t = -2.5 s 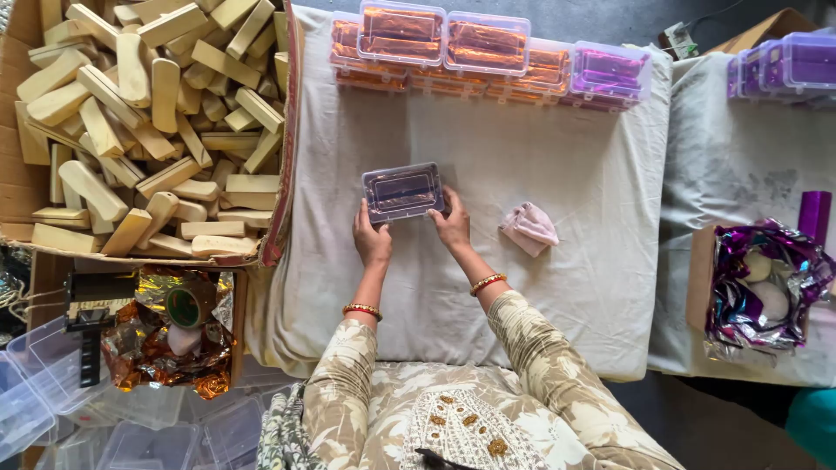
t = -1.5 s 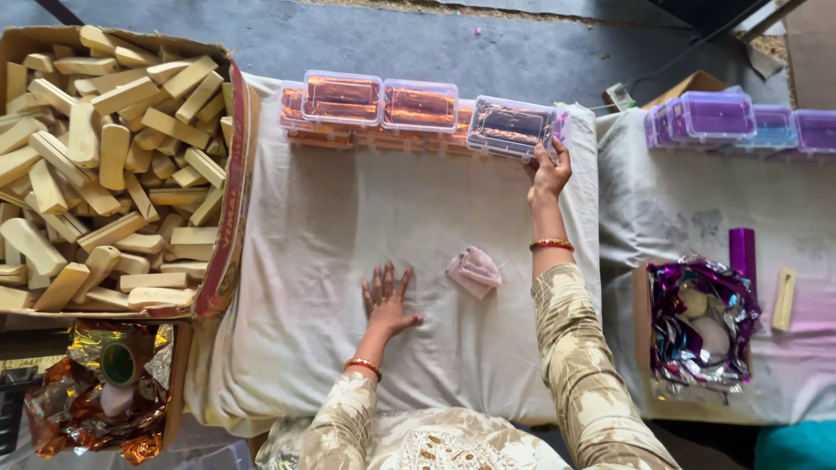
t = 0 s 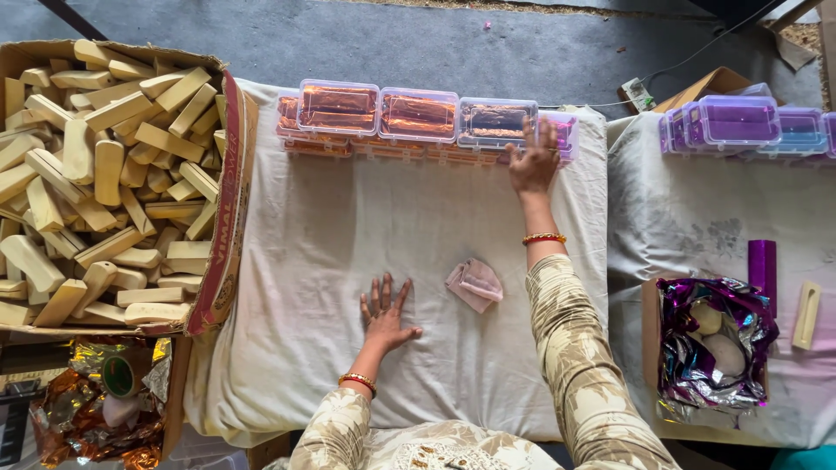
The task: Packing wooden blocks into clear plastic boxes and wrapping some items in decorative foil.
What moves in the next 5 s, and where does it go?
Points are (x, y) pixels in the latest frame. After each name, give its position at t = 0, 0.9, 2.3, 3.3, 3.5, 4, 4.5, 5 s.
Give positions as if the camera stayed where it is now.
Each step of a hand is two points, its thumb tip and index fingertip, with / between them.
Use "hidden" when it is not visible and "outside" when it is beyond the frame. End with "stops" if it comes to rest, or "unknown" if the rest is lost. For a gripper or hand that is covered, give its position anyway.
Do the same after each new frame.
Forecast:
left hand: (421, 336)/(408, 281) (420, 335)/(407, 280) outside (207, 337)/(212, 329) (122, 359)/(118, 345) (167, 357)/(146, 350) (150, 300)/(149, 287) (228, 270)/(210, 228)
right hand: (510, 142)/(531, 116) (475, 216)/(500, 178) (454, 318)/(460, 279) stops

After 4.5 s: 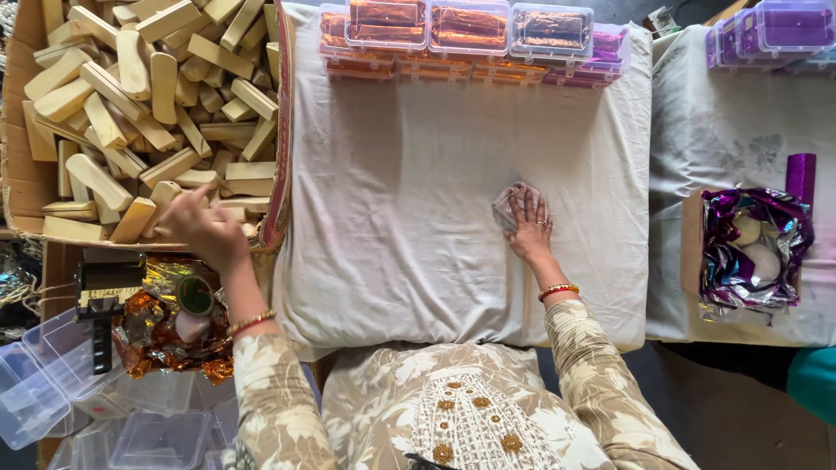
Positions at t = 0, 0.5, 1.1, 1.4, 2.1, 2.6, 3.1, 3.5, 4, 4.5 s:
pale pink cloth: (517, 206) (518, 206) (518, 208) (519, 209) (519, 207) (519, 206) (512, 204) (505, 204) (509, 231) (495, 223)
grooved wooden block: hidden hidden hidden hidden (265, 147) (253, 153) (359, 182) (454, 214) (455, 224) (482, 237)
grooved wooden block: hidden hidden hidden hidden (260, 144) (236, 155) (356, 180) (448, 211) (444, 224) (448, 228)
left hand: (212, 204)/(210, 190) (277, 182)/(256, 137) (269, 114)/(250, 101) (278, 139)/(255, 120) (271, 149)/(253, 132) (268, 168)/(227, 138) (359, 192)/(349, 152) (445, 230)/(444, 195) (450, 241)/(453, 221) (487, 244)/(479, 221)
right hand: (504, 233)/(511, 195) (504, 233)/(511, 195) (504, 237)/(514, 199) (504, 237)/(514, 199) (505, 235)/(514, 196) (505, 233)/(514, 195) (501, 233)/(509, 196) (499, 222)/(495, 195) (510, 249)/(497, 230) (495, 240)/(496, 213)

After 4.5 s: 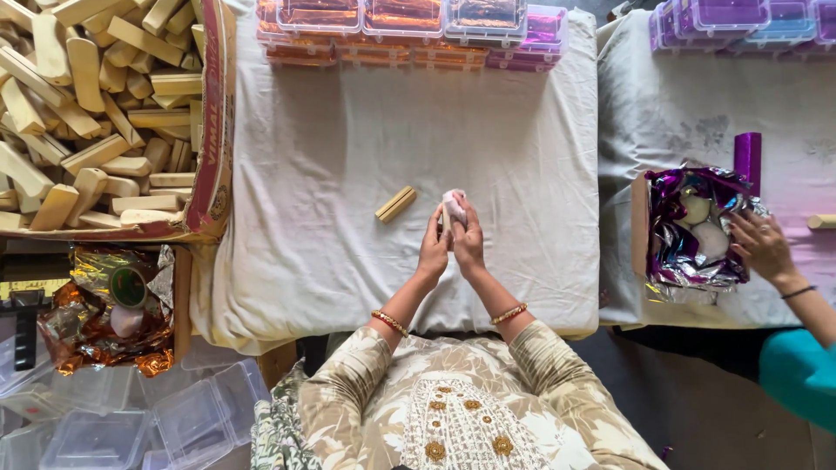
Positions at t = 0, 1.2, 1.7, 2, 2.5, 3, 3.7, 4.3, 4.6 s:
pale pink cloth: (455, 206) (441, 205) (457, 200) (456, 190) (447, 211) (451, 202) (465, 199) (477, 190) (449, 209)
grooved wooden block: (444, 222) (430, 197) (437, 195) (445, 211) (435, 197) (433, 196) (448, 216) (462, 207) (428, 188)
left hand: (449, 228)/(441, 207) (426, 203)/(424, 182) (435, 197)/(429, 176) (442, 205)/(447, 192) (428, 195)/(431, 178) (433, 195)/(428, 175) (446, 198)/(438, 177) (460, 208)/(457, 194) (420, 189)/(428, 180)
right hand: (455, 223)/(455, 196) (440, 222)/(445, 197) (452, 218)/(450, 205) (453, 209)/(460, 184) (442, 224)/(450, 197) (453, 213)/(452, 197) (461, 213)/(463, 196) (474, 202)/(472, 189) (447, 227)/(448, 206)

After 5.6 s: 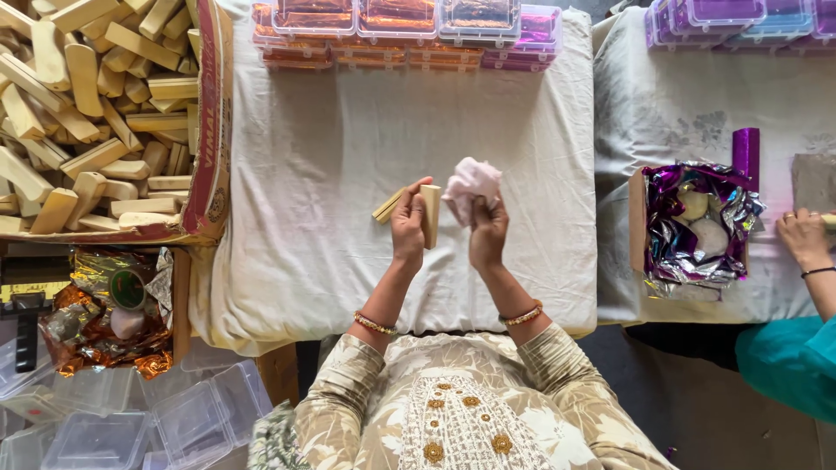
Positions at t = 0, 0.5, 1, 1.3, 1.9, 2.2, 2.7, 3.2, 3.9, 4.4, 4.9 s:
pale pink cloth: (472, 187) (457, 186) (442, 210) (461, 197) (464, 189) (439, 221) (456, 203) (472, 201) (431, 195) (441, 223) (441, 211)
grooved wooden block: (428, 214) (445, 219) (424, 192) (440, 209) (441, 217) (420, 193) (437, 235) (431, 210) (437, 225) hidden hidden
left hand: (416, 193)/(425, 179) (454, 213)/(444, 186) (426, 199)/(417, 177) (450, 211)/(438, 186) (450, 207)/(442, 183) (419, 193)/(415, 173) (444, 227)/(439, 208) (442, 272)/(441, 240) (421, 238)/(410, 197) (430, 233)/(432, 190) (442, 247)/(432, 197)
right hand: (479, 197)/(475, 180) (456, 196)/(452, 183) (440, 223)/(438, 207) (458, 207)/(450, 198) (464, 199)/(456, 192) (437, 230)/(431, 227) (458, 206)/(455, 203) (474, 203)/(474, 192) (435, 203)/(431, 185) (438, 241)/(429, 217) (437, 217)/(436, 195)

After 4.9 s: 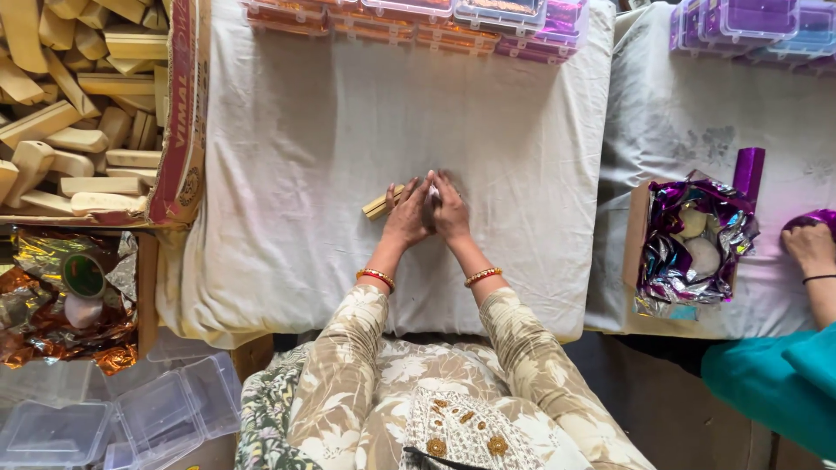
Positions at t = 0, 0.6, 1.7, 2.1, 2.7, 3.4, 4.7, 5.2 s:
pale pink cloth: (438, 191) (444, 198) (464, 224) (511, 229) (601, 252) (610, 280) (406, 198) (407, 181)
left hand: (436, 229)/(432, 176) (426, 216)/(428, 204) (400, 235)/(393, 211) (281, 278)/(256, 271) (281, 282)/(252, 272) (291, 275)/(269, 260) (419, 261)/(427, 235) (420, 262)/(431, 231)
right hand: (433, 196)/(434, 173) (457, 209)/(444, 186) (468, 239)/(466, 215) (517, 241)/(520, 226) (612, 260)/(625, 261) (619, 279)/(620, 286) (415, 210)/(408, 195) (421, 191)/(408, 177)

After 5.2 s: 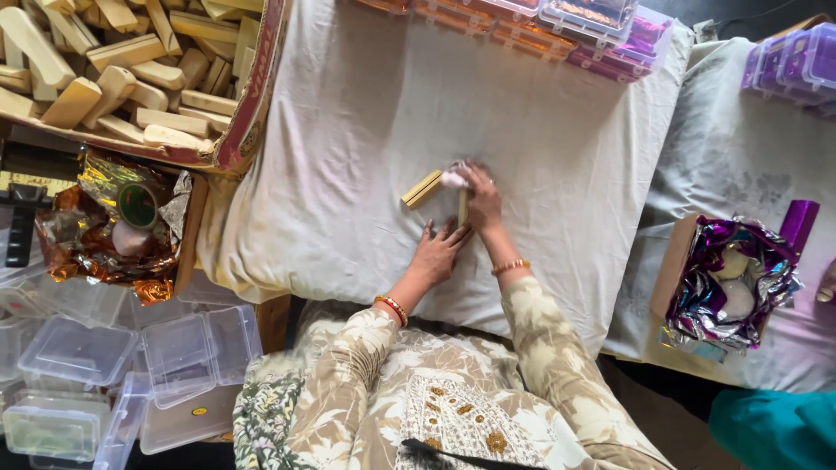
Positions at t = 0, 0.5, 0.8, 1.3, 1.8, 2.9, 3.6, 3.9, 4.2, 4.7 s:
pale pink cloth: (457, 176) (458, 178) (463, 212) (481, 198) (498, 227) (471, 208) (463, 207) (454, 192) (455, 210) (456, 236)
grooved wooden block: (462, 206) (463, 205) (472, 199) (464, 211) (472, 217) (452, 223) (451, 214) (440, 210) (445, 197) (451, 207)
left hand: (454, 258)/(472, 230) (454, 260)/(468, 231) (455, 257)/(467, 233) (453, 260)/(467, 231) (474, 210)/(486, 198) (458, 238)/(458, 212) (450, 228)/(449, 201) (447, 228)/(439, 199) stops
right hand: (469, 189)/(460, 172) (468, 188)/(458, 175) (469, 223)/(460, 208) (477, 217)/(480, 196) (497, 242)/(505, 223) (470, 220)/(477, 198) (464, 223)/(470, 204) (456, 212)/(458, 190) (457, 225)/(458, 200) (457, 253)/(458, 232)

